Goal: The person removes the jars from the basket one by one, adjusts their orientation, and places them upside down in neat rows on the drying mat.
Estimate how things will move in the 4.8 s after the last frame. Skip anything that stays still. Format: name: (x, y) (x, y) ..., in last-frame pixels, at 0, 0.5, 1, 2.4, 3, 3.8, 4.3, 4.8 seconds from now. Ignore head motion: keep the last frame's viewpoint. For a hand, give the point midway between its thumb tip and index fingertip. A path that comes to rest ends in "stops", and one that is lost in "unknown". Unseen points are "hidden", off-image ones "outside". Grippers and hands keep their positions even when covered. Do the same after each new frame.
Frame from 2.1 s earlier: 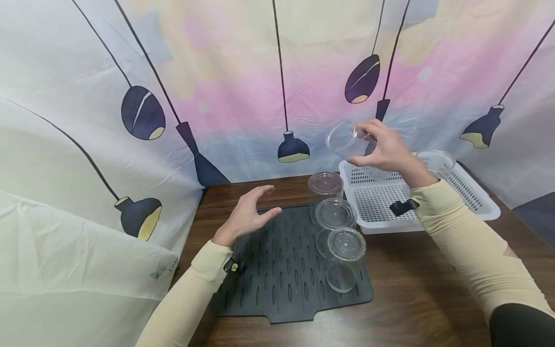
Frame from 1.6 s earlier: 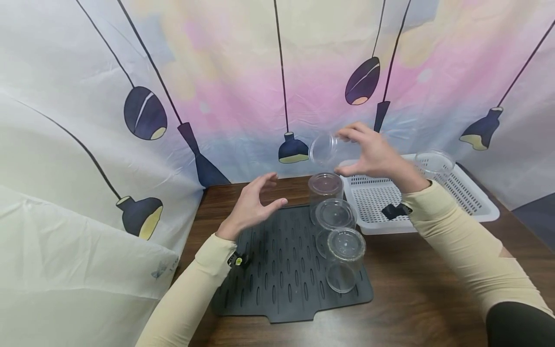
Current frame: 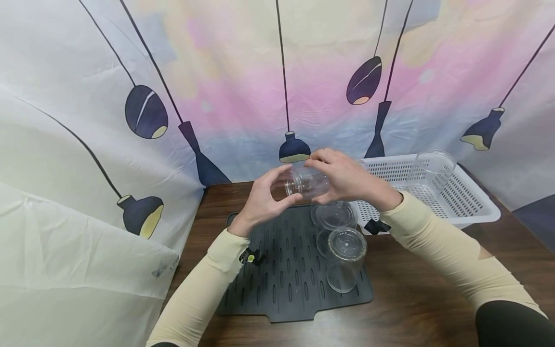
narrow clear plastic jar: (309, 180) (310, 182) (312, 182) (320, 180) (320, 177) (321, 177) (323, 172) (326, 163)
left hand: (290, 180) (289, 182) (287, 182) (284, 181) (283, 180) (285, 180) (282, 180) (274, 185)
right hand: (302, 183) (302, 184) (306, 165) (358, 141) (347, 156) (344, 160) (346, 154) (347, 142)

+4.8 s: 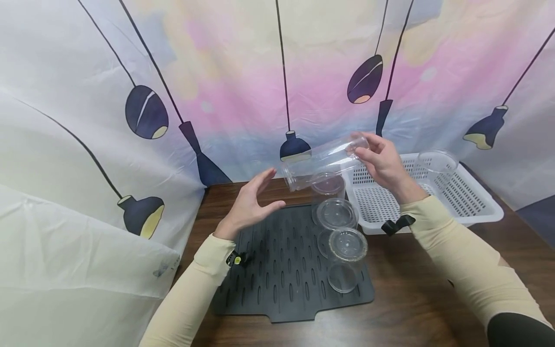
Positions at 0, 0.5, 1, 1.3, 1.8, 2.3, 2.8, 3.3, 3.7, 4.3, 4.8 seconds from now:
narrow clear plastic jar: (325, 163) (317, 160) (311, 165) (308, 168) (305, 177) (301, 192) (301, 206) (301, 210) stops
left hand: (274, 185) (267, 202) (264, 218) (262, 227) unknown
right hand: (346, 141) (338, 137) (322, 141) (314, 144) (303, 156) (291, 175) (285, 192) (285, 199) (283, 197) (289, 181) (314, 151)

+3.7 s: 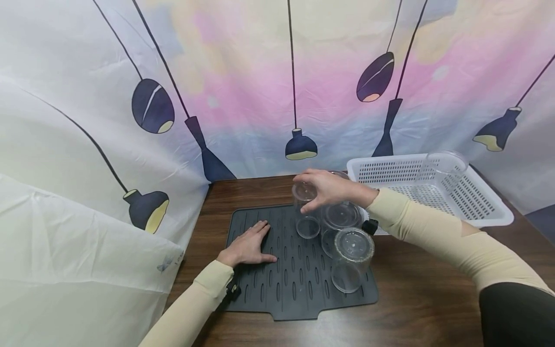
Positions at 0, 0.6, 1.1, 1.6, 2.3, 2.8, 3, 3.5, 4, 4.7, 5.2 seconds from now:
left hand: (266, 243) (266, 237) (266, 225) (269, 216) (272, 200) (279, 195) (281, 193) (289, 192) (294, 190) (297, 189) unknown
right hand: (290, 196) (296, 180) (322, 149) (363, 130) (411, 132) (429, 141) (437, 147) (448, 163) (454, 169) stops

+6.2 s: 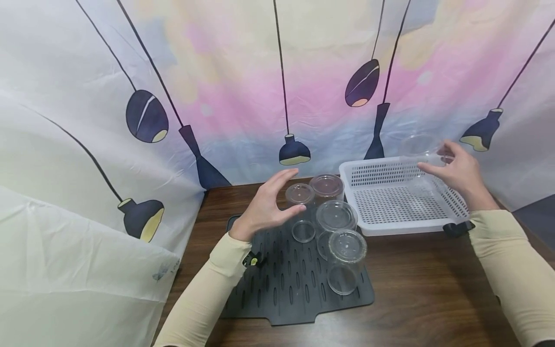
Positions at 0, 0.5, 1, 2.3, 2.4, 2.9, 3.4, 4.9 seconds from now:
wide clear plastic jar: (420, 167) (407, 160) (392, 159) (344, 171) (341, 171) (332, 178) (332, 180) (340, 180)
right hand: (423, 155) (407, 150) (392, 150) (343, 170) (341, 171) (334, 177) (333, 181) (364, 139)

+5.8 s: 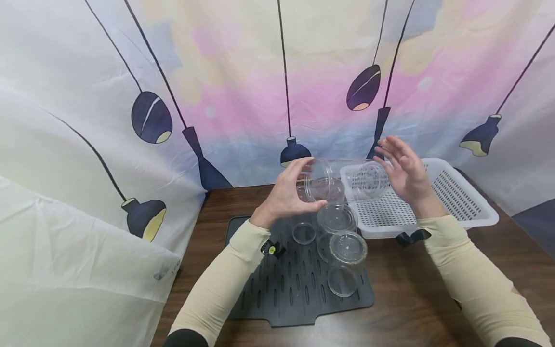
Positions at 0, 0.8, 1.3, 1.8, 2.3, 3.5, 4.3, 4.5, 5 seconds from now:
wide clear plastic jar: (344, 181) (341, 180) (341, 180) (343, 179) (348, 175) (340, 186) (307, 220) (303, 226) (297, 237)
left hand: (314, 180) (313, 179) (312, 179) (313, 179) (304, 174) (259, 213) (258, 237) (259, 239) (258, 242)
right hand: (386, 145) (367, 165) (365, 169) (368, 168) (373, 162) (360, 159) (311, 196) (302, 205) (288, 222)

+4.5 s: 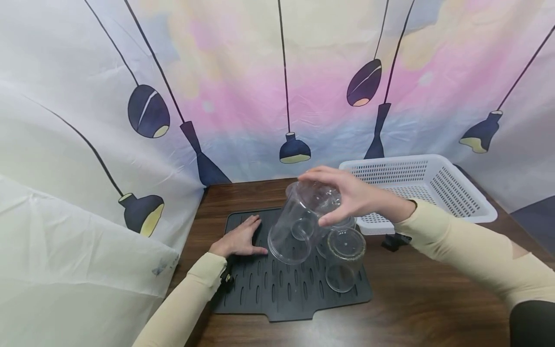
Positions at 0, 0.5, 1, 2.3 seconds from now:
wide clear plastic jar: (303, 223) (296, 234) (293, 245) hidden
right hand: (301, 201) (288, 218) (281, 233) unknown

